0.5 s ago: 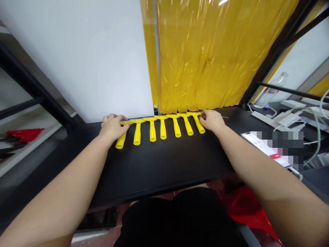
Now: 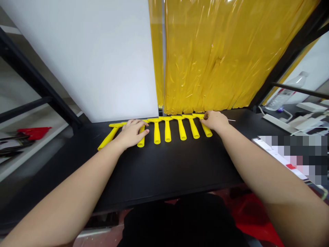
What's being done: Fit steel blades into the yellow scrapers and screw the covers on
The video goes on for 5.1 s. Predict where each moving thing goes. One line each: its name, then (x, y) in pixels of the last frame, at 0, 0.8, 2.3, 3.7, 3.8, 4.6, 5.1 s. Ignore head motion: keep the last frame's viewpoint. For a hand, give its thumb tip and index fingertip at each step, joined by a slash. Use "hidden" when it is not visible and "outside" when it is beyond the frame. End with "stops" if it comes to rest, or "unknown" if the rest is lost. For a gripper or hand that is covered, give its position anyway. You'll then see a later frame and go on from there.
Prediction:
yellow scraper with steel blade: (205, 126) (199, 117) (163, 163) (173, 160) stops
small red-handled screwdriver: (229, 120) hidden (195, 130) (184, 141) stops
left hand: (148, 130)/(147, 127) (156, 132)/(157, 131) (178, 166)/(170, 160) (175, 166)/(177, 160) stops
right hand: (200, 121)/(204, 119) (196, 118)/(200, 113) (200, 112)/(200, 120) (181, 137)/(185, 132) (180, 139)/(185, 132) (183, 127)/(187, 130) (184, 125)/(186, 130)

